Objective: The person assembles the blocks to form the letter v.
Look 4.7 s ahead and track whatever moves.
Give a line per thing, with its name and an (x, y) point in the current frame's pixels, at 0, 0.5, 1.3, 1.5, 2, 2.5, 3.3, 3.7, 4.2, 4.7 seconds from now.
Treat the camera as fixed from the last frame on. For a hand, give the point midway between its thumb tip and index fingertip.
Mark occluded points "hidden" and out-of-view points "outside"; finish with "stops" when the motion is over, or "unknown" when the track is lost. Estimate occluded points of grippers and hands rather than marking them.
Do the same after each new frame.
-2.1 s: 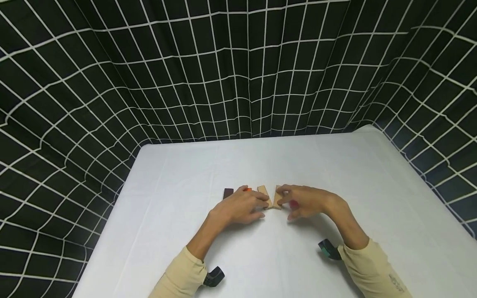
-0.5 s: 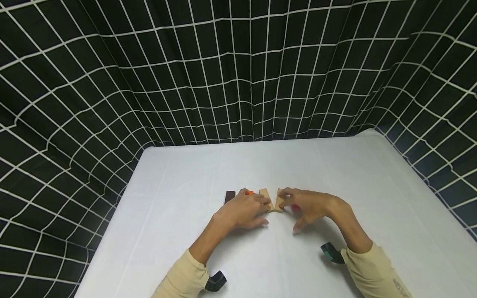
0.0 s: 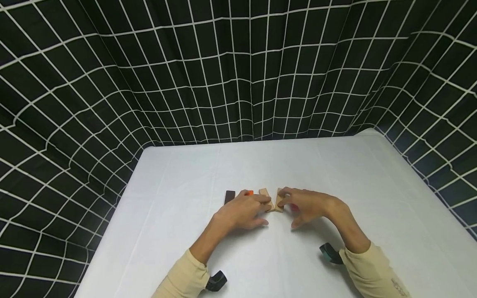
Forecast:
pink block: (295, 207) (295, 207) (294, 201) (295, 201) (299, 195) (294, 180) (284, 178) (284, 181) stops
right hand: (289, 219) (293, 211) (299, 205) (298, 205) (302, 199) (298, 185) (286, 182) (286, 185) stops

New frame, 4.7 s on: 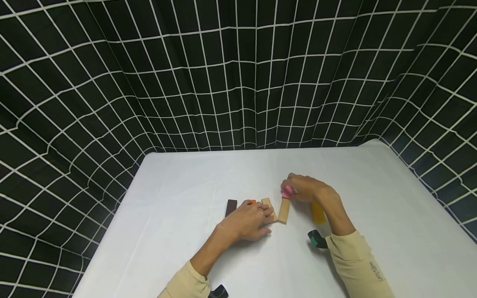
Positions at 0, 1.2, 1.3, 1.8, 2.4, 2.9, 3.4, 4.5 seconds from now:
right hand: (291, 196) (293, 198) (293, 197) (292, 194) (292, 193) (305, 195) (319, 211) (313, 208)

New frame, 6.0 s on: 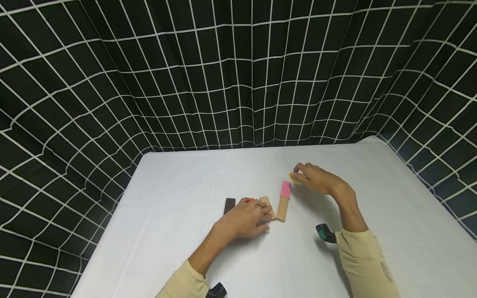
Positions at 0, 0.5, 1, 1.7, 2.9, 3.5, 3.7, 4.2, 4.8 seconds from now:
right hand: (297, 176) (298, 168) (298, 170) (301, 177) (294, 181) (295, 182) (295, 182) (293, 183) (295, 186)

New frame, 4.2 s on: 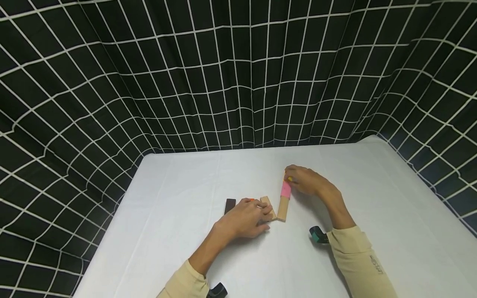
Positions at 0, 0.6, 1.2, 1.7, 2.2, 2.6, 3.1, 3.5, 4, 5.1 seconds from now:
orange block: (251, 200) (251, 200) (251, 200) (252, 210) (251, 209) (249, 205) (261, 182) (261, 185) stops
left hand: (275, 222) (276, 223) (253, 208) (256, 213) (255, 212) (254, 207) (267, 185) (269, 186) stops

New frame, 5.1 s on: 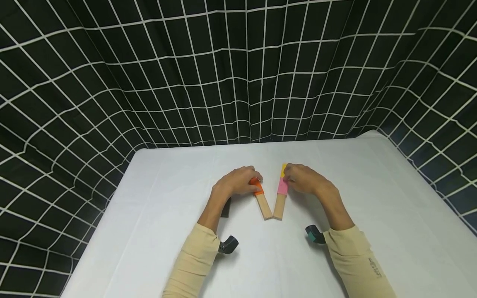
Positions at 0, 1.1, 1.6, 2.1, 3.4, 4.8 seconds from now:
dark brown block: (226, 208) (226, 208) (226, 208) (225, 208) (234, 192) (250, 170)
left hand: (266, 187) (264, 178) (246, 192) (234, 209) (242, 194) (256, 169)

